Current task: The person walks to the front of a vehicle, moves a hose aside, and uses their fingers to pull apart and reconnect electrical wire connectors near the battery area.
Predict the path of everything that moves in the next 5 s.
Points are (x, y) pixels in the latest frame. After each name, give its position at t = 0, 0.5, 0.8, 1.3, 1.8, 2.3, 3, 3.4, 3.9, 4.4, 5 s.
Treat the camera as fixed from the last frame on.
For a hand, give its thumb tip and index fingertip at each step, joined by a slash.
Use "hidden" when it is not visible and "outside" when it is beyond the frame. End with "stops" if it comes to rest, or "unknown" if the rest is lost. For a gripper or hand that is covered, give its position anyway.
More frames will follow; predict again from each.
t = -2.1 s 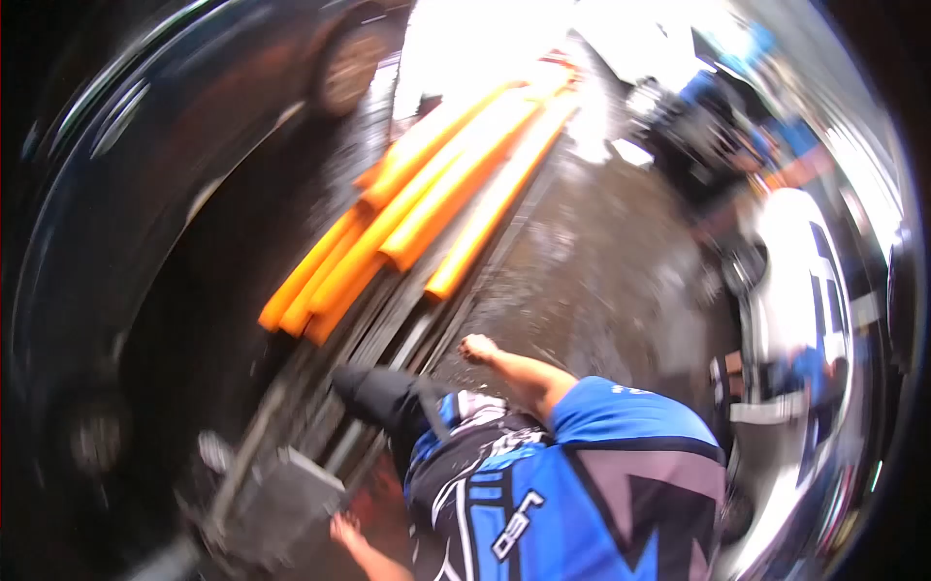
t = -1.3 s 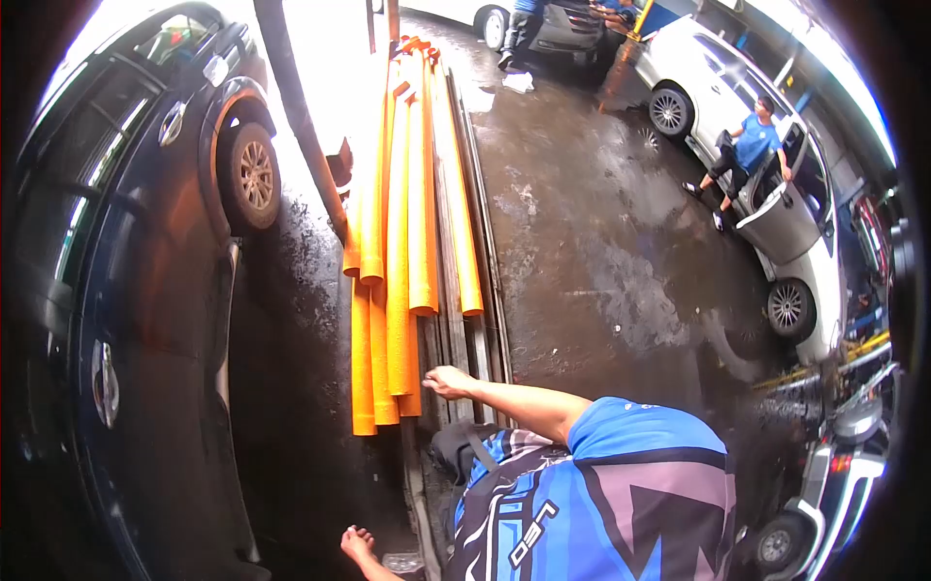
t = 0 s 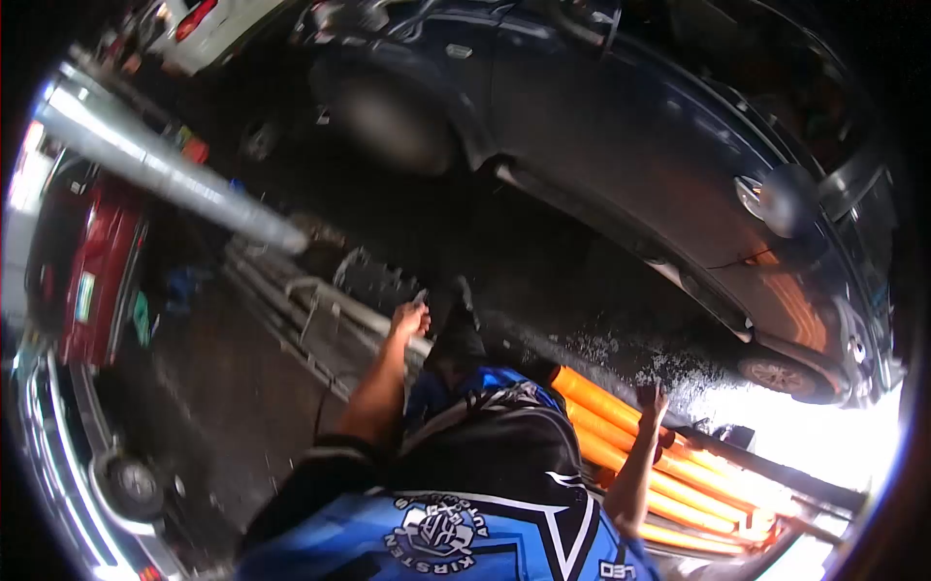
left hand: (426, 303)/(429, 311) (478, 216)/(479, 219) (542, 234)/(538, 239) (545, 308)/(538, 308) (557, 308)/(551, 306) (549, 308)/(543, 306) (560, 307)/(553, 307) (541, 287)/(534, 287) (539, 283)/(532, 285) (353, 216)/(355, 221) (316, 177)/(314, 184)
right hand: (645, 379)/(641, 381) (536, 251)/(538, 251) (582, 406)/(582, 405) outside outside unknown

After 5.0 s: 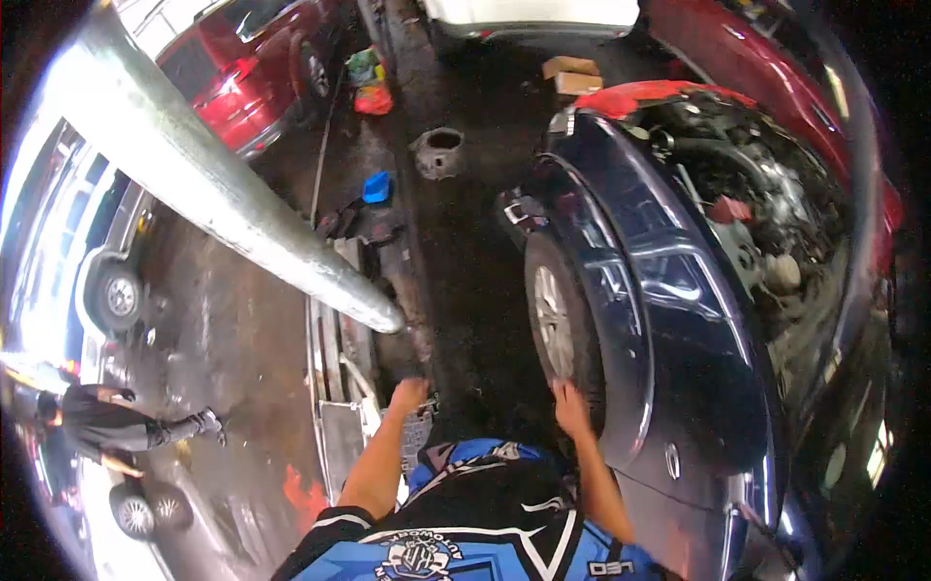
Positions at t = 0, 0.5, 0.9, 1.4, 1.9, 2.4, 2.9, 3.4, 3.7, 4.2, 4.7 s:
thick black rubber intake hose: (723, 157) (723, 157) (723, 157) (723, 157) (723, 157) (723, 157) (723, 157) (723, 157) (723, 157) (723, 157) (739, 177)
left hand: (428, 387)/(420, 386) (405, 271)/(401, 272) (442, 9)/outside outside outside (548, 61)/(550, 66) (571, 64)/(571, 66) (619, 64)/(621, 68) (638, 58)/(639, 64) (718, 88)/(718, 96) (767, 169)/(779, 179)
right hand: (556, 391)/(556, 379) (458, 208)/(460, 213) (471, 131)/(472, 136) (508, 61)/(509, 66) (552, 46)/(556, 50) (603, 58)/(607, 62) (646, 61)/(651, 65) (656, 89)/(661, 93) (657, 87)/(661, 91) (658, 93)/(666, 97) (657, 94)/(666, 100)

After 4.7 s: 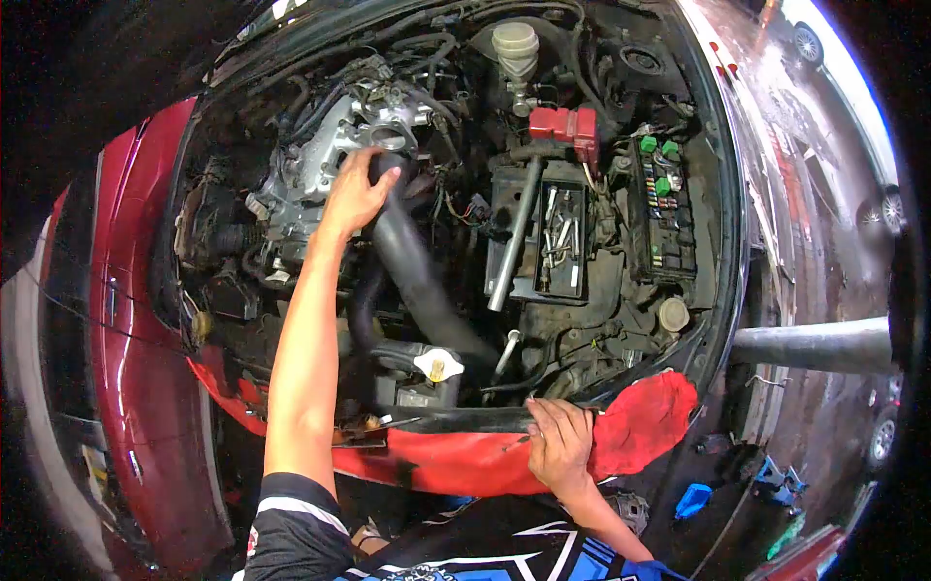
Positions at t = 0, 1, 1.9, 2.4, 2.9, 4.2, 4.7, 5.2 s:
black electrical wire connector: (477, 212) (477, 212) hidden hidden hidden (488, 187) (482, 183) (480, 185)
thin metal pick tool: (521, 440) (510, 448) (507, 448) (507, 454) (504, 454) (472, 179) (469, 179) hidden
left hand: (394, 168)/(376, 148) (386, 164)/(371, 153) (550, 331)/(550, 270) unknown
right hand: (531, 426)/(533, 401) (526, 426)/(525, 403) (524, 426)/(525, 405) (524, 427)/(522, 410) (523, 429)/(521, 412) (489, 169)/(478, 173) (485, 170)/(477, 171) (478, 172)/(475, 172)

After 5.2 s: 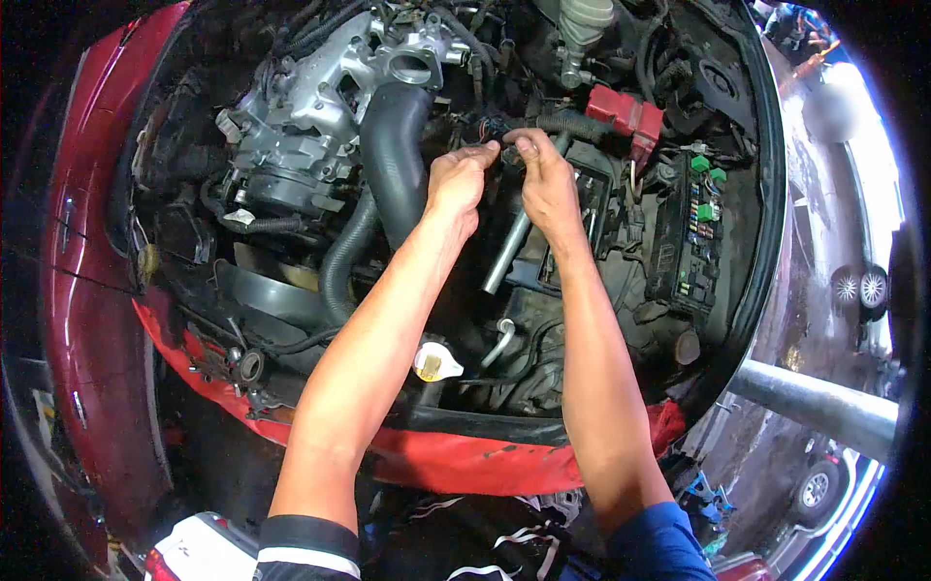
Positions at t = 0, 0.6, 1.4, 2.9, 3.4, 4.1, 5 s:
black electrical wire connector: (508, 151) (507, 158) (515, 142) (481, 139) stops
thin metal pick tool: hidden hidden (545, 138) (538, 137) (519, 139) (518, 140) (510, 142)
left hand: (494, 140)/(499, 150) (491, 150)/(497, 150) (491, 147)/(497, 137) (487, 142)/(489, 135) stops
right hand: (523, 138)/(515, 137) (523, 140)/(514, 138) (537, 131)/(528, 120) (531, 132)/(523, 133) (523, 136)/(519, 135) (516, 138)/(514, 139) (511, 144)/(507, 139)

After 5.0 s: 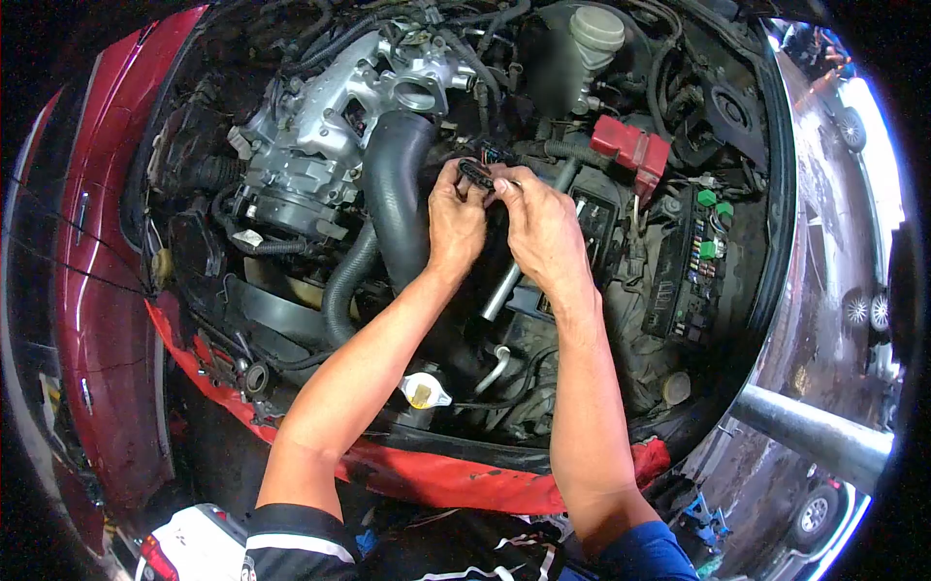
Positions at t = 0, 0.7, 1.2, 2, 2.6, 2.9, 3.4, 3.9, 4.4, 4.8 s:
black electrical wire connector: (476, 173) (474, 172) (479, 177) (481, 173) (483, 172) (484, 172) (499, 167) (491, 157) (480, 159) (481, 161)
thin metal pick tool: (506, 182) (487, 190) (505, 193) (499, 190) (504, 192) (509, 191) (534, 185) (515, 182) stops
right hand: (506, 184)/(504, 178) (495, 196)/(493, 176) (505, 190)/(507, 182) (497, 195)/(506, 180) (500, 193)/(505, 177) (506, 190)/(511, 181) (525, 178)/(524, 176) (514, 181)/(516, 177) (510, 181)/(510, 176) (507, 181)/(508, 175)

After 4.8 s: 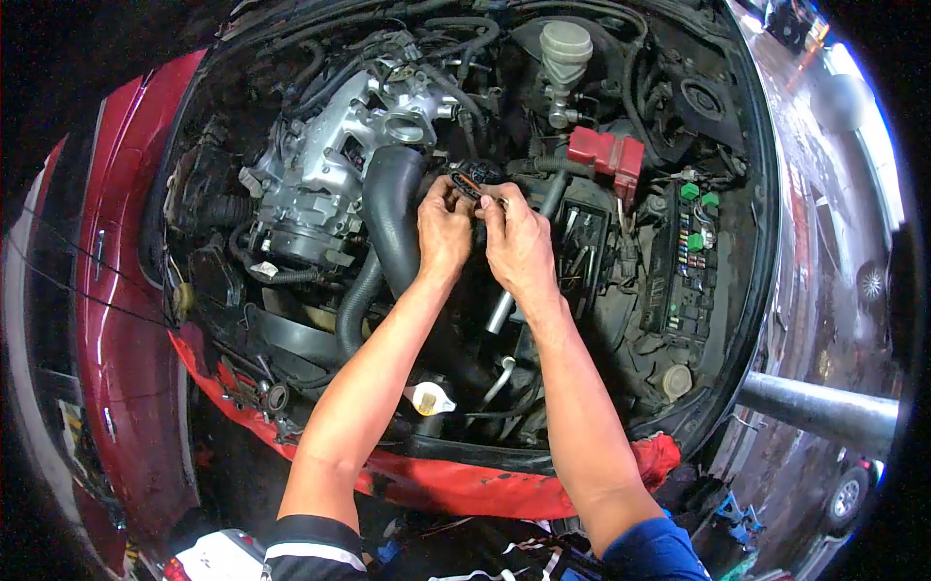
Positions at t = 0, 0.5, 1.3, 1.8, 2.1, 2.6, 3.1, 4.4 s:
black electrical wire connector: (467, 184) (467, 184) (467, 181) (469, 180) (469, 180) (475, 175) (492, 195) (477, 190)
thin metal pick tool: (493, 200) (489, 201) (483, 198) (485, 198) (485, 202) (502, 199) (513, 198) hidden
right hand: (489, 200)/(491, 195) (487, 204)/(489, 193) (486, 205)/(488, 194) (487, 205)/(489, 194) (485, 204)/(489, 194) (499, 193)/(498, 183) (512, 196)/(517, 188) (557, 205)/(568, 207)

